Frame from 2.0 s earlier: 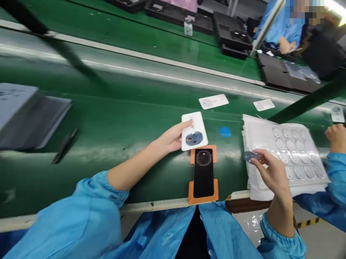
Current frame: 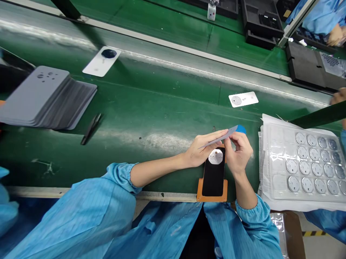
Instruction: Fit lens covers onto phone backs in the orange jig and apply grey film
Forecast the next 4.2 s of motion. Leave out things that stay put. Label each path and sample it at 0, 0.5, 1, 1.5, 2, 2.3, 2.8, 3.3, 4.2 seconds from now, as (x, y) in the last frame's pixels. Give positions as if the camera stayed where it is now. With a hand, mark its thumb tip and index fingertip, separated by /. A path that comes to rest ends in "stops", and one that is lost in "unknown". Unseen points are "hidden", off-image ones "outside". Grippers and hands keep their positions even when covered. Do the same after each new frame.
white phone back with grey inner side: (222, 137) (223, 145) (203, 108) (220, 177) (218, 174) (215, 174) (215, 174) (214, 173) (251, 139)
left hand: (224, 144)/(229, 134) (226, 153)/(231, 137) (205, 108)/(208, 109) (208, 170)/(220, 164) (206, 168)/(214, 162) (206, 168)/(211, 162) (204, 173)/(211, 163) (204, 175)/(210, 164) (237, 144)/(238, 138)
right hand: (227, 137)/(226, 138) (228, 139)/(226, 139) (249, 135)/(249, 138) (233, 169)/(224, 161) (228, 170)/(220, 163) (225, 168)/(216, 158) (222, 170)/(216, 156) (226, 179)/(218, 162) (250, 140)/(243, 133)

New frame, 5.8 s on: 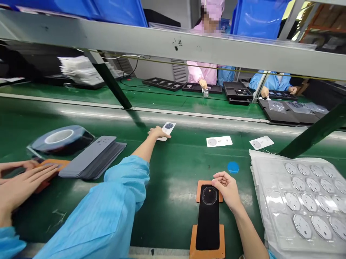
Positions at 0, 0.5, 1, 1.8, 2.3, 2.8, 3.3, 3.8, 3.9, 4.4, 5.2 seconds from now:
white phone back with grey inner side: (167, 131) hidden hidden (183, 156) (198, 163) (203, 168) (208, 170) (194, 158) (196, 158) (181, 153) (207, 168)
round lens cover: (292, 201) (282, 199) (272, 196) (204, 192) stops
round blue protective film: (169, 126) hidden hidden (186, 165) hidden hidden hidden (201, 159) (203, 160) (187, 153) hidden
right hand: (213, 179)/(215, 178) (287, 202)/(284, 196) (272, 199)/(269, 192) (212, 193)/(206, 191) (215, 172)/(214, 172) (217, 171)/(216, 171) (220, 172)/(219, 175) (222, 169)/(221, 164) (213, 172)/(213, 163) (210, 176)/(207, 174) (220, 169)/(219, 168)

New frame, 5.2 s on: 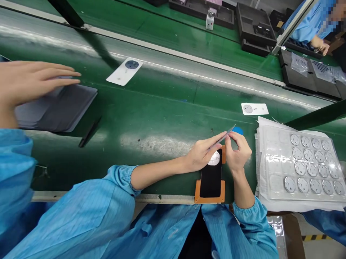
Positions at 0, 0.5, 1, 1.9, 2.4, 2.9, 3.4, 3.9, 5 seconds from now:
white phone back with grey inner side: (223, 137) (225, 144) (216, 125) (215, 174) (213, 174) (211, 173) (212, 174) (238, 142) (241, 138)
round lens cover: (214, 158) (214, 158) (214, 158) hidden hidden hidden hidden hidden (226, 137)
left hand: (219, 146)/(227, 133) (218, 154)/(228, 135) (212, 128)/(217, 125) (207, 176)/(215, 170) (203, 174)/(209, 162) (201, 177)/(208, 164) (202, 181)/(208, 169) (227, 145)/(227, 144) (228, 138)/(219, 138)
right hand: (229, 137)/(227, 135) (229, 140)/(226, 137) (239, 138)/(238, 138) (226, 172)/(216, 164) (224, 170)/(214, 162) (223, 173)/(214, 157) (224, 179)/(214, 164) (242, 141)/(242, 140) (234, 140)/(240, 133)

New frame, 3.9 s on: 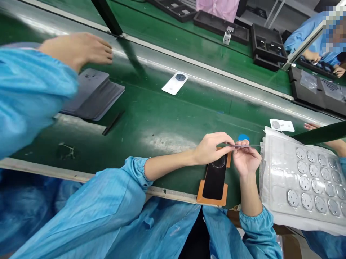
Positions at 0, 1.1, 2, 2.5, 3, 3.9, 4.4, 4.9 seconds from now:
white phone back with grey inner side: (246, 146) (249, 143) (247, 113) stops
white phone back with grey inner side: (175, 83) (175, 83) hidden hidden (209, 121) (203, 117) (220, 136) (223, 142)
round lens cover: hidden (235, 140) (240, 110) stops
round lens cover: (304, 183) hidden hidden (306, 185) (282, 173) (216, 159) stops
round blue protective film: (180, 77) (180, 77) hidden hidden (213, 134) (210, 129) (220, 133) (226, 136)
left hand: (235, 148)/(235, 148) (235, 142)/(227, 142) unknown
right hand: (248, 147)/(249, 146) (241, 145)/(247, 139) (303, 187)/(303, 183) (301, 184)/(306, 183) (283, 179)/(283, 172) (226, 162)/(220, 159) (228, 142)/(226, 143) (229, 143)/(226, 142)

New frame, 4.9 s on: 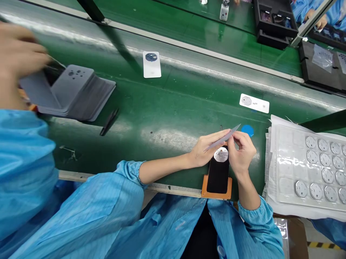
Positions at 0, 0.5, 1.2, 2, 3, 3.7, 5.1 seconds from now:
white phone back with grey inner side: (223, 139) (219, 128) (223, 174) (222, 172) (220, 175) (220, 174) (246, 141)
left hand: (224, 143)/(231, 132) (221, 132)/(224, 131) (212, 165)/(224, 162) (212, 163)/(217, 158) (210, 169)/(219, 162) (211, 171)/(218, 162) (238, 145)/(239, 145)
right hand: (231, 137)/(228, 136) (240, 137)/(237, 139) (237, 166)/(227, 157) (232, 166)/(222, 157) (232, 176)/(224, 161) (232, 177)/(223, 162) (251, 141)/(238, 129)

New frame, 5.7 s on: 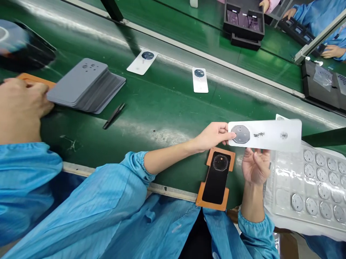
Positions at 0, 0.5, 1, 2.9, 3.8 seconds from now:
white phone back with grey inner side: (264, 135) (270, 148) (262, 152) (262, 114) (262, 114)
white phone back with grey inner side: (200, 80) (200, 80) (200, 80) (221, 85) (219, 124)
round lens cover: (241, 134) (246, 145) hidden (254, 109) (254, 109)
round lens cover: (309, 171) (309, 171) (309, 171) (314, 175) (220, 163)
left hand: (238, 137)/(232, 139) (242, 148)/(238, 146) (239, 146)/(237, 149) (219, 80)/(212, 78) (224, 134)/(225, 127)
right hand: (253, 152)/(262, 143) (242, 149)/(243, 146) (234, 150)/(235, 148) (309, 175)/(313, 171) (240, 156)/(239, 149)

